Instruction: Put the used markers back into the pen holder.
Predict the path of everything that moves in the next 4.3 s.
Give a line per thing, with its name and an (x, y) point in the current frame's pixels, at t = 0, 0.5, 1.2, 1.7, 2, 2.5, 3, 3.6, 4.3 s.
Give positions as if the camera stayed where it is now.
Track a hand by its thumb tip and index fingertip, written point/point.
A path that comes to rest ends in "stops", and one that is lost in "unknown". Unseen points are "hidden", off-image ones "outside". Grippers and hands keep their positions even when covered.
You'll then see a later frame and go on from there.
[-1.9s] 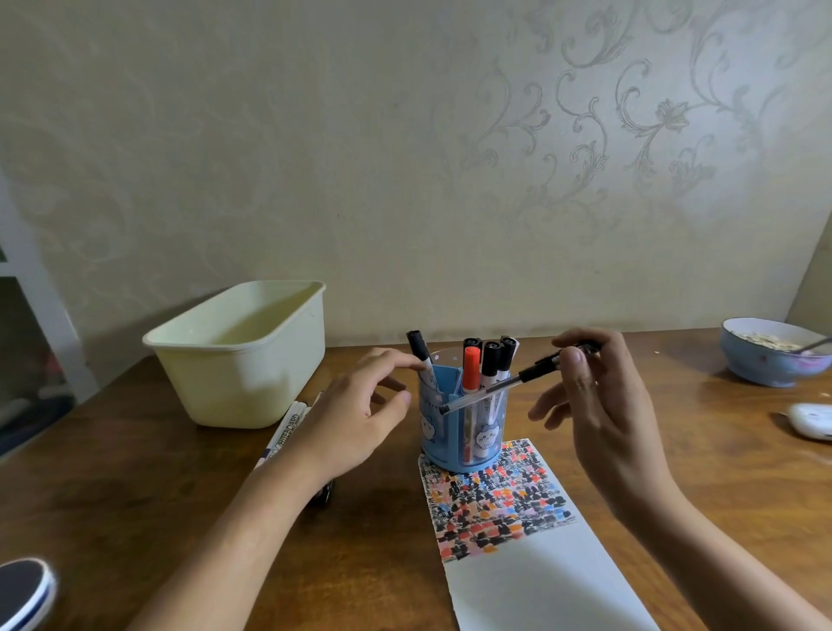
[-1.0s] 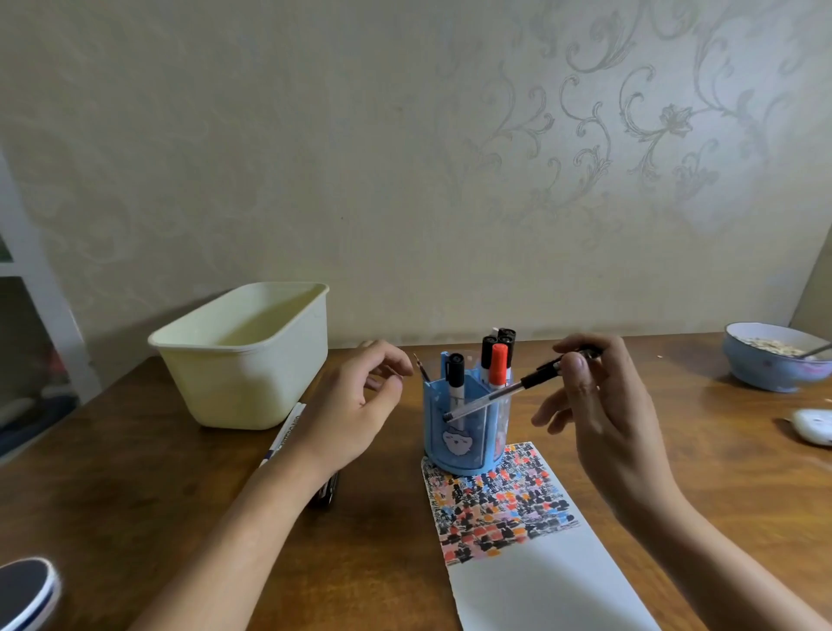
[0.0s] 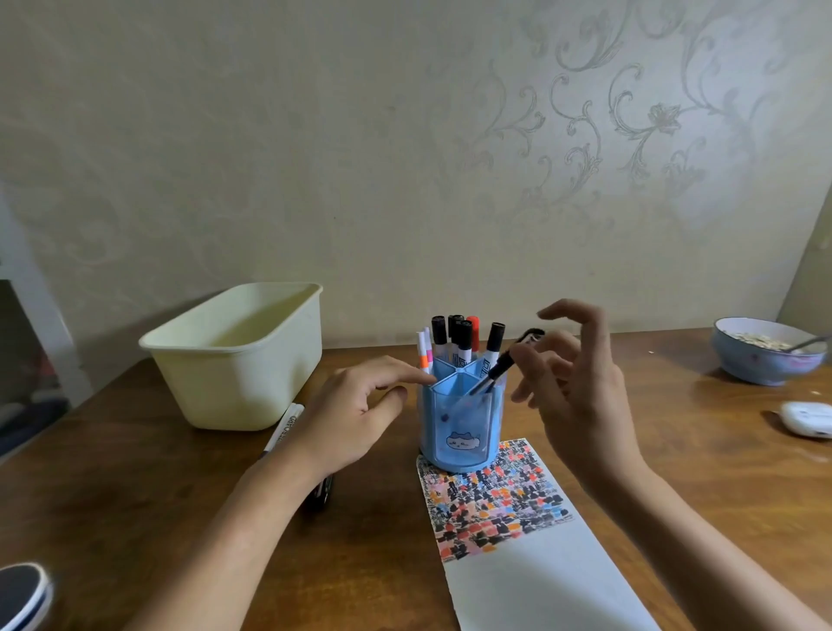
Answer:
clear gel pen with black grip: (494, 373) (478, 388) stops
thin dark pen refill: hidden hidden hidden (375, 465) (403, 434) (462, 422) (513, 359) hidden hidden
left hand: (402, 388)/(433, 377) (365, 384)/(397, 376) (350, 442)/(370, 435) (372, 455)/(387, 446) (396, 432)/(407, 433) (434, 403)/(438, 403) (407, 396)/(434, 380) (392, 391)/(426, 362) (315, 433)/(365, 441)
right hand: (521, 346)/(539, 318) (494, 379)/(489, 336) (482, 425)/(472, 416) (478, 431)/(466, 427) (469, 438)/(459, 418) (487, 414)/(477, 412) (538, 354)/(534, 354) (471, 401)/(483, 407) (449, 461)/(473, 477)

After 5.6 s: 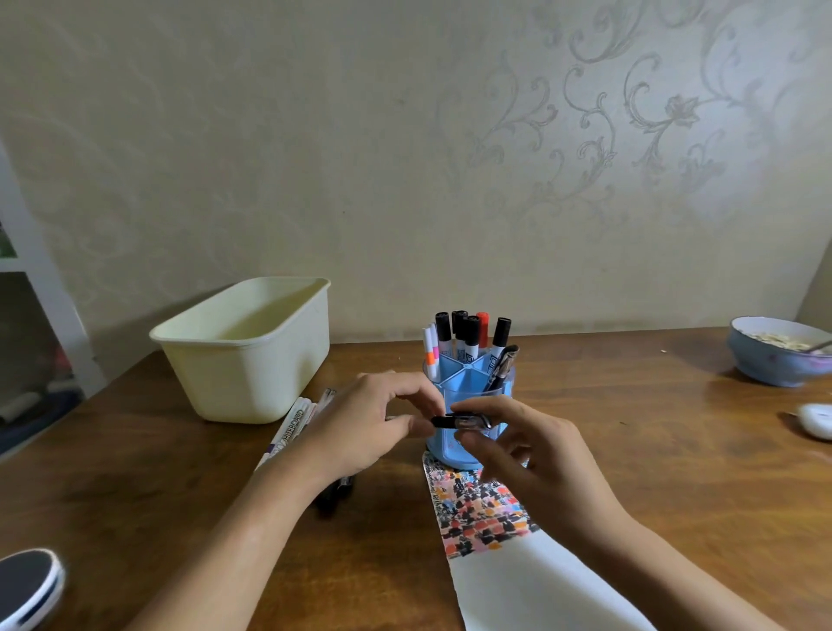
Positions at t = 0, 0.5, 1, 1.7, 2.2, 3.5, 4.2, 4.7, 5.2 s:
clear gel pen with black grip: (435, 422) (525, 360) (496, 372) hidden hidden hidden hidden hidden hidden
clear gel pen with black grip: hidden hidden hidden (348, 465) hidden (495, 373) (499, 365) hidden hidden
thick all-black marker: hidden hidden hidden (335, 479) (335, 479) (335, 479) (335, 479) (335, 479) (358, 461)
left hand: (426, 422)/(448, 414) (423, 402)/(441, 375) (417, 397)/(442, 378) (377, 390)/(419, 348) (347, 430)/(389, 425) (414, 381)/(433, 364) (404, 391)/(440, 374) (374, 386)/(419, 363) (349, 443)/(377, 440)
right hand: (464, 441)/(451, 411) (570, 346)/(555, 347) (514, 354)/(537, 321) (496, 414)/(491, 375) (464, 453)/(446, 422) (529, 374)/(509, 360) (516, 353)/(544, 322) (508, 394)/(501, 342) (462, 451)/(444, 423)

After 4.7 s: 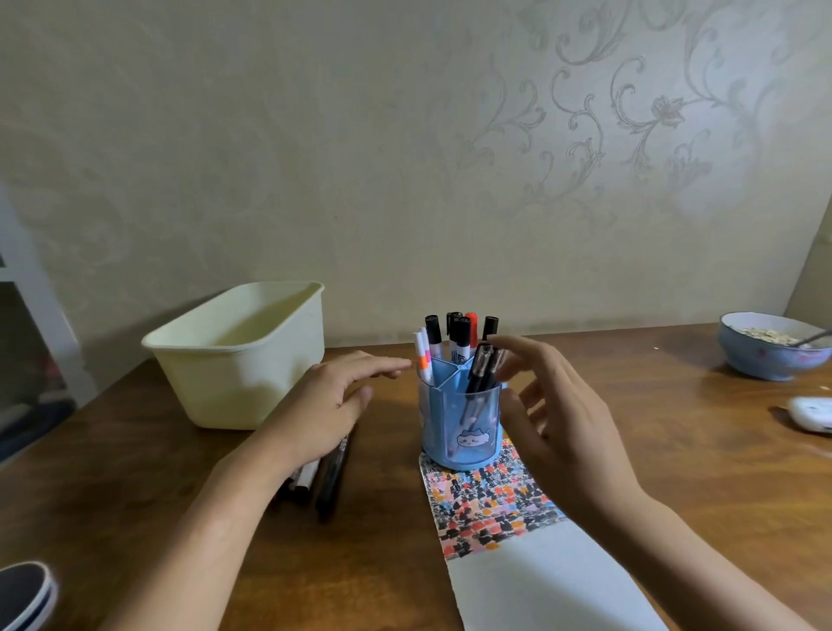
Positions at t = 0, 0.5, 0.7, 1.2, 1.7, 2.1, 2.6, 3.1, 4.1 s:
thick all-black marker: (333, 476) (354, 464) (375, 445) (444, 427) (498, 375) (520, 357) (528, 347) (568, 336) (481, 377)
left hand: (369, 389)/(413, 365) (345, 446)/(372, 443) (370, 447)/(387, 439) (432, 441)/(446, 422) (415, 400)/(433, 370) (406, 397)/(431, 370) (410, 398)/(432, 374) (404, 390)/(427, 364) (395, 394)/(423, 357)
right hand: (502, 393)/(494, 342) (457, 452)/(439, 424) (451, 459)/(434, 431) (454, 443)/(445, 423) (523, 379)/(503, 365) (548, 359)/(543, 336) (556, 351)/(563, 332) (605, 328)/(605, 321) (504, 381)/(489, 332)

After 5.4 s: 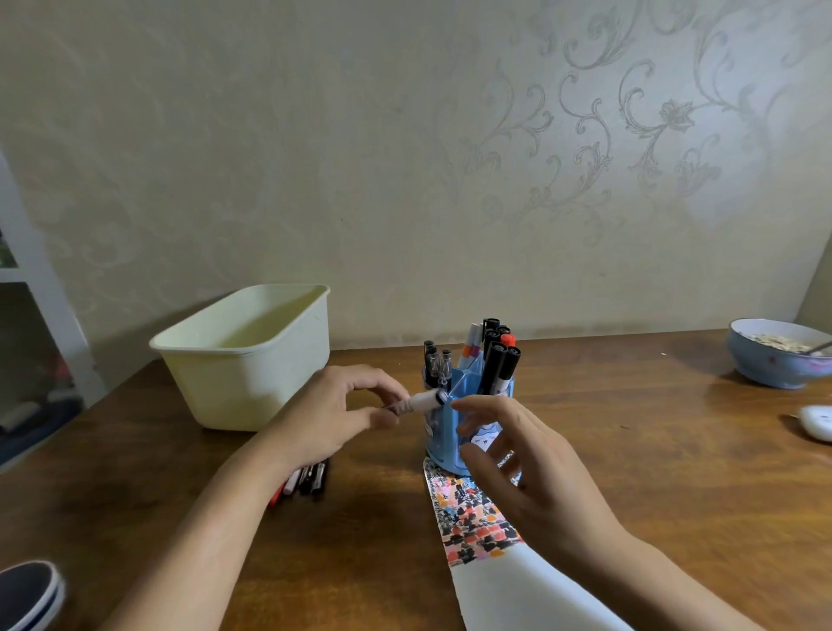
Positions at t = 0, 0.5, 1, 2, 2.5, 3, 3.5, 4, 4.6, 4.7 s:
white whiteboard marker with black end: (406, 405) (467, 419) (517, 366) (492, 361) (476, 399) stops
clear gel pen with black grip: (320, 471) (320, 471) (320, 471) (320, 471) (320, 471) (320, 471) (336, 454) (428, 435) (503, 381) (514, 373)
left hand: (400, 420)/(414, 402) (447, 428)/(457, 414) (411, 393)/(430, 352) (408, 398)/(437, 362) (402, 398)/(429, 361) (303, 430)/(355, 439) (331, 447)/(358, 446) (428, 437)/(444, 427) (401, 403)/(428, 358) (395, 396)/(427, 362)
right hand: (463, 448)/(453, 411) (473, 435)/(478, 413) (546, 372)/(550, 352) (510, 354)/(523, 302) (490, 412)/(468, 354) (456, 465)/(430, 444) (451, 469)/(425, 453) (446, 463)/(437, 425) (538, 382)/(523, 368) (549, 370)/(533, 359)

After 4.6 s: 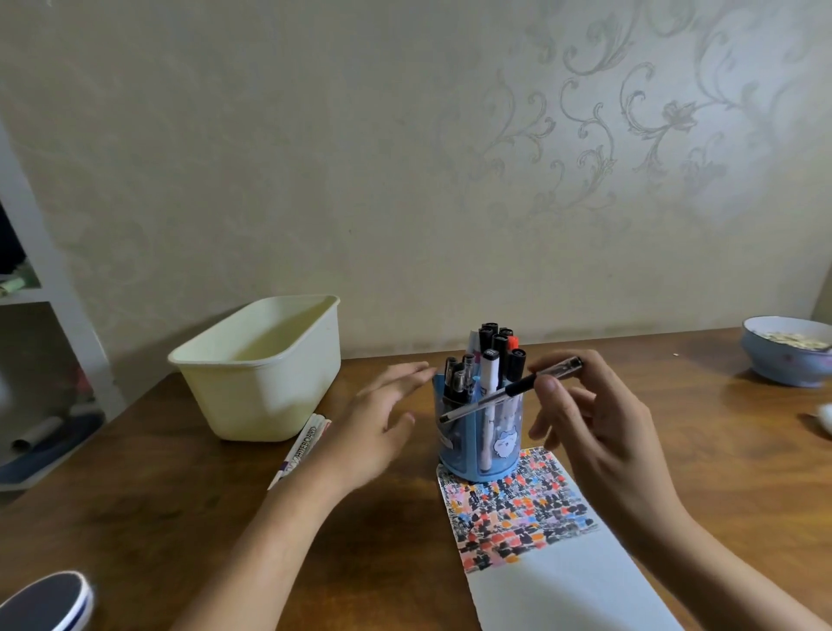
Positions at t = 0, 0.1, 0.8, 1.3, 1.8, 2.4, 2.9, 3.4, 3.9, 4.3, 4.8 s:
clear gel pen with black grip: (511, 389) (521, 380) (528, 365) hidden hidden hidden hidden hidden hidden hidden hidden
clear gel pen with black grip: (325, 474) (325, 474) (325, 474) (325, 474) (325, 474) (359, 457) (453, 439) (539, 365) (535, 353) (502, 371) hidden
left hand: (412, 411)/(438, 366) (406, 404)/(437, 370) (421, 409)/(455, 390) (417, 411)/(451, 380) (320, 432)/(374, 446) (354, 452)/(375, 450) (443, 439)/(466, 429) (439, 408)/(459, 396) (437, 405)/(461, 396) (436, 406)/(457, 397) (393, 395)/(424, 383)
right hand: (547, 388)/(532, 374) (557, 376)/(542, 364) (546, 347)/(578, 317) (513, 389)/(503, 344) (469, 478)/(444, 449) (469, 479)/(446, 456) (480, 446)/(472, 429) (580, 335)/(569, 324) (572, 326)/(564, 304) (513, 360)/(533, 329) (497, 406)/(499, 361)

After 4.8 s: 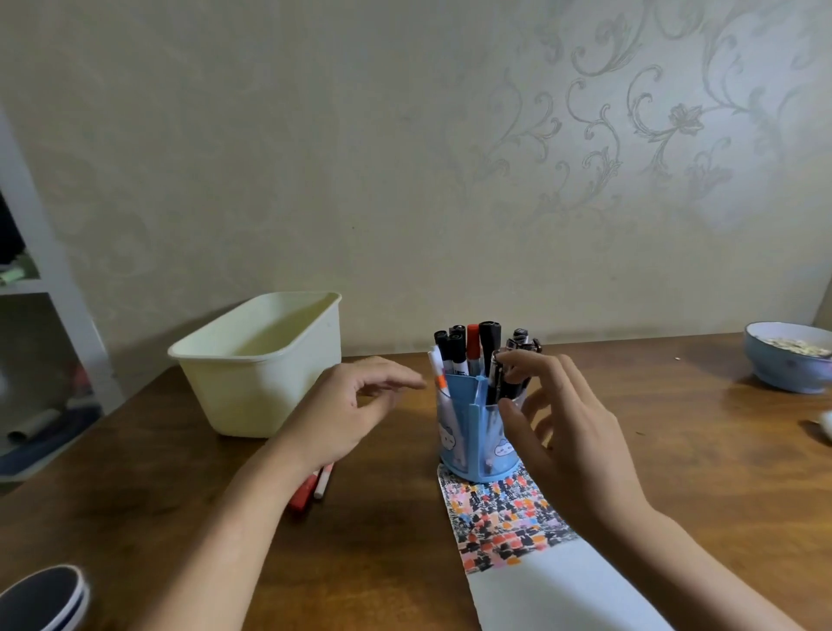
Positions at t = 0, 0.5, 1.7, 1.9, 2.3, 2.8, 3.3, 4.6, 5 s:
slim white pen with orange band: (325, 474) (325, 474) (458, 442) (483, 411) (520, 372) (532, 374) (495, 410) (483, 402) (483, 402)
red-capped marker: (311, 480) (311, 480) hidden hidden hidden hidden hidden (394, 436) (466, 434)
left hand: (395, 394)/(427, 382) (318, 443)/(363, 447) (452, 447)/(464, 433) (433, 395)/(448, 379) (426, 402)/(453, 386) (413, 396)/(441, 385) (414, 397)/(442, 388) (382, 439)/(400, 430) (449, 445)/(463, 428)
right hand: (500, 407)/(503, 361) (453, 478)/(437, 471) (471, 445)/(470, 439) (510, 411)/(503, 404) (563, 371)/(551, 362) (563, 362)/(571, 331) (506, 389)/(505, 366) (483, 454)/(465, 421) (476, 443)/(466, 423)

